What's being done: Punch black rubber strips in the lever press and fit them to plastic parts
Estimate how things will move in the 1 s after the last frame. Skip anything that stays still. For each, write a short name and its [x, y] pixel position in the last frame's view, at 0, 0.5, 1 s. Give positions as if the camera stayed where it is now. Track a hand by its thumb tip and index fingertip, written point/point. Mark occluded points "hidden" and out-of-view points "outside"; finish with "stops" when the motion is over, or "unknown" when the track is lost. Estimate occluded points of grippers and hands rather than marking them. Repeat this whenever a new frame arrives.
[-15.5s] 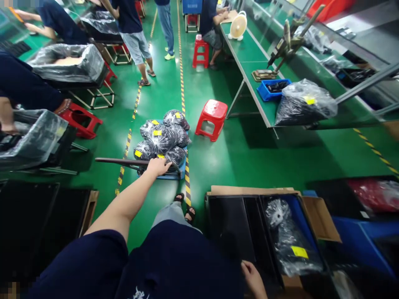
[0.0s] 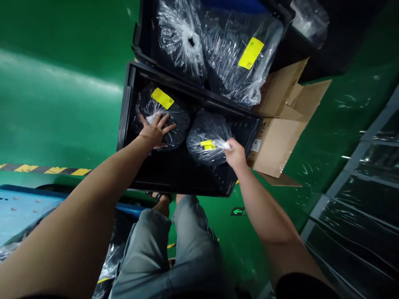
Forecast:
clear bag of black parts with yellow label: [163, 117] [163, 120] [96, 163]
clear bag of black parts with yellow label: [209, 140] [216, 133] [205, 144]
left hand: [170, 143]/[176, 124] [173, 145]/[178, 127] [112, 271]/[113, 236]
right hand: [226, 148]/[228, 148] [234, 133]/[232, 127] [197, 183]/[195, 172]

